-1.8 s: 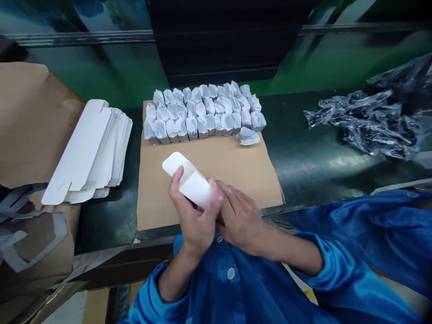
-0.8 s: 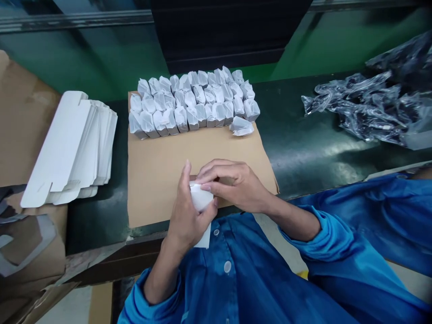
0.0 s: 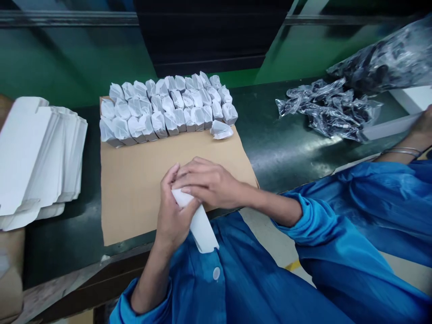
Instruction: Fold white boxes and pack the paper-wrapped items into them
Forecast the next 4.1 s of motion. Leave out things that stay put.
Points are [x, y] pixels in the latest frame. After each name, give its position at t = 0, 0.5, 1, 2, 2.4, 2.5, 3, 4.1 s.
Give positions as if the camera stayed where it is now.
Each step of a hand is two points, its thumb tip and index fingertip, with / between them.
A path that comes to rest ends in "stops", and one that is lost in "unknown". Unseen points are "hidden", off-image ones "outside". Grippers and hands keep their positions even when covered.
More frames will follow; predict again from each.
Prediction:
white cardboard box: [197, 221] [171, 188] [161, 198] [234, 168] [274, 151] [274, 151] [274, 151] hidden
white cardboard box: [19, 155] [19, 155] [19, 155] [19, 155] [1, 160] [138, 151] [189, 197] [169, 217]
paper-wrapped item: [221, 131] [214, 147] [219, 192] hidden hidden hidden hidden hidden
left hand: [196, 187]/[171, 166] [186, 208]/[196, 186] [180, 201]/[204, 201] [106, 181]/[92, 163] [57, 191]/[49, 174] [130, 202]/[114, 181] [151, 199]/[159, 188] [182, 201]/[167, 183]
right hand: [188, 180]/[180, 180] [217, 156]/[214, 147] [231, 193]/[217, 182] unknown

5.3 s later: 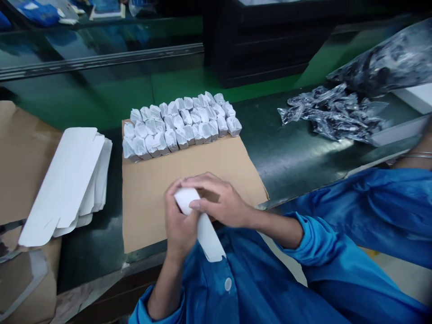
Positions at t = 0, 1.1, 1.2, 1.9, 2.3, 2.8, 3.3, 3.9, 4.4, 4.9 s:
white cardboard box: [201, 225] [162, 204] [160, 208] [157, 215] [154, 220] [150, 223] [151, 223] [150, 220] [171, 211] [273, 152]
white cardboard box: [62, 185] [62, 185] [62, 185] [62, 185] [62, 185] [62, 185] [62, 185] [62, 185] [66, 168] [125, 159]
paper-wrapped item: [234, 126] [229, 151] [227, 154] [214, 185] [199, 198] [207, 190] [201, 196] hidden hidden hidden
left hand: [195, 195]/[176, 180] [193, 197]/[204, 187] [192, 200]/[203, 194] [183, 214]/[197, 212] [183, 219]/[195, 213] [182, 220]/[196, 214] [179, 219]/[195, 214] [193, 215]/[201, 199] [72, 192]/[67, 180] [142, 211]/[131, 196]
right hand: [195, 193]/[188, 178] [218, 169]/[223, 161] [223, 169]/[227, 165] [217, 194]/[210, 179] [199, 203]/[192, 192] [213, 198]/[211, 183] [205, 200]/[198, 194] [195, 198]/[189, 185] [185, 225]/[162, 221] [274, 162]/[258, 160]

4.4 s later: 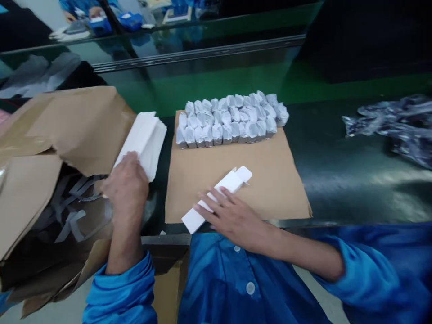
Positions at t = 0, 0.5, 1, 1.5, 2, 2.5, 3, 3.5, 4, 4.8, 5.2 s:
white cardboard box: [216, 200] [335, 166] [352, 169] [352, 169] [352, 169] [352, 169] hidden hidden hidden hidden hidden
white cardboard box: [136, 144] [183, 145] [243, 214] [242, 213] [251, 171] [226, 220] [228, 221] [234, 221] [235, 224] [226, 204] [222, 202]
left hand: [139, 164]/[135, 154] [187, 193]/[185, 178] [208, 208]/[199, 186] [213, 211]/[214, 201] [198, 202]/[190, 176] [234, 201]/[218, 179] [237, 208]/[227, 193] [243, 210]/[213, 174] [240, 211]/[231, 180] [208, 167]/[203, 163] [212, 207]/[227, 188]
right hand: [219, 217]/[199, 207] [331, 179]/[309, 173] [250, 223]/[244, 210] [240, 229]/[233, 191] [249, 191]/[252, 169] [235, 201]/[223, 183] [247, 166]/[241, 178] [233, 198]/[230, 195] [236, 206]/[225, 201] [266, 146]/[264, 128] [275, 140]/[268, 134]

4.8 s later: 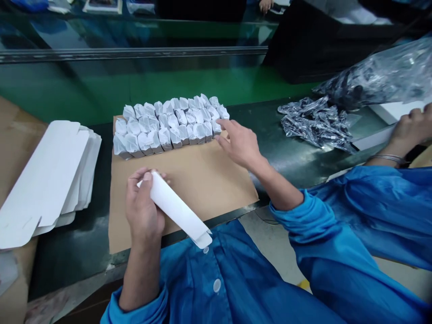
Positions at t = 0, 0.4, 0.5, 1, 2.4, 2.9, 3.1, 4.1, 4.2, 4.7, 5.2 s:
white cardboard box: [178, 210] [173, 208] [173, 207] [164, 206] [159, 211] [159, 212] [158, 212] [245, 156] [238, 157] stops
white cardboard box: [41, 182] [41, 182] [41, 182] [41, 182] [41, 182] [41, 182] [41, 182] [42, 163] [47, 158] [175, 208] [194, 208]
paper-wrapped item: [217, 128] [220, 132] [224, 135] [213, 155] [204, 192] [204, 197] [203, 197] hidden hidden hidden hidden
left hand: [156, 175]/[151, 171] [168, 216]/[180, 192] [174, 220]/[188, 201] [186, 204]/[195, 185] [185, 210]/[199, 210] [185, 213]/[200, 211] [184, 214]/[202, 209] [40, 201]/[24, 189] [67, 205]/[43, 190] [146, 210]/[145, 208] [163, 214]/[163, 207]
right hand: [212, 144]/[209, 128] [222, 138]/[216, 132] [229, 141]/[222, 138] [229, 156]/[214, 147] [208, 196]/[198, 188] [205, 203]/[199, 190] [205, 202]/[199, 192] [245, 139]/[245, 130] [203, 169]/[202, 149] [195, 212]/[188, 192] [198, 217]/[188, 194]

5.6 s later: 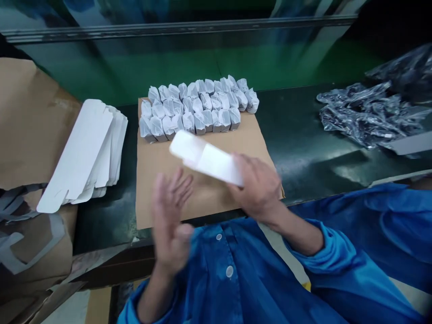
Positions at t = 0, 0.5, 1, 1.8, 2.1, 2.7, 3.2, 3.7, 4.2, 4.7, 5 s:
white cardboard box: [213, 160] [204, 211] [214, 213] [212, 198] [207, 193] [198, 183] [197, 187] [187, 188] [186, 187] [273, 165] [310, 154]
white cardboard box: [76, 156] [76, 156] [76, 156] [76, 156] [76, 156] [76, 156] [76, 156] [76, 156] [76, 156] [79, 142] [79, 148]
paper-wrapped item: [234, 118] [234, 118] [234, 118] [234, 118] [238, 118] [246, 157] [252, 152] [225, 191] hidden hidden hidden
left hand: [192, 211]/[160, 170] [213, 200]/[199, 180] [221, 200]/[185, 167] [198, 169]/[186, 156] [184, 172]/[184, 153] [215, 198]/[224, 181] [208, 199]/[229, 203] [206, 196]/[222, 200] [217, 193]/[228, 186] [95, 168]/[84, 157] [101, 181]/[84, 156]
right hand: [225, 185]/[225, 160] [218, 176]/[209, 170] [202, 185]/[201, 183] [225, 147]/[215, 137] [245, 121]/[234, 121] [247, 165]/[246, 149] [253, 163]/[248, 147] [231, 193]/[222, 179] [227, 182]/[221, 166] [286, 135]/[278, 123] [268, 134]/[265, 118]

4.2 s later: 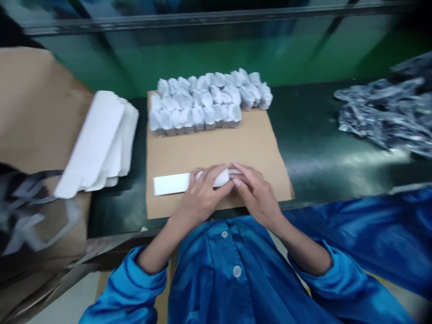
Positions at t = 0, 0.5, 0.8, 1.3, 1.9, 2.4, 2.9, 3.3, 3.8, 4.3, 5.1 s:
white cardboard box: [192, 182] [282, 163] [325, 152] [325, 152] [325, 152] [325, 152] hidden hidden hidden hidden hidden
white cardboard box: [90, 143] [89, 134] [89, 140] [224, 194] [229, 193] [200, 196] [208, 211] [207, 210] [212, 208] [199, 196] [196, 196]
paper-wrapped item: [236, 115] [236, 115] [236, 115] [236, 115] [236, 115] [236, 115] [236, 115] [236, 115] [236, 115] [243, 133] [281, 165]
paper-wrapped item: [227, 116] [227, 116] [227, 116] [227, 116] [227, 116] [227, 116] [227, 116] [227, 116] [227, 116] [230, 123] [240, 130]
left hand: [222, 190]/[233, 184] [103, 161]/[92, 150] [109, 173]/[92, 148] [191, 192]/[184, 178] [189, 188]/[190, 182] [218, 182]/[194, 159] [219, 190]/[209, 178] [222, 194]/[191, 156] [215, 179]/[197, 157] [197, 183]/[193, 161] [225, 145]/[242, 131]
right hand: [232, 180]/[227, 163] [296, 133]/[288, 120] [277, 131]/[274, 114] [228, 205]/[219, 187] [230, 193]/[220, 178] [211, 209]/[205, 174] [214, 164]/[218, 170] [208, 181]/[204, 178] [221, 165]/[208, 158] [241, 135]/[239, 130] [277, 169]/[269, 157]

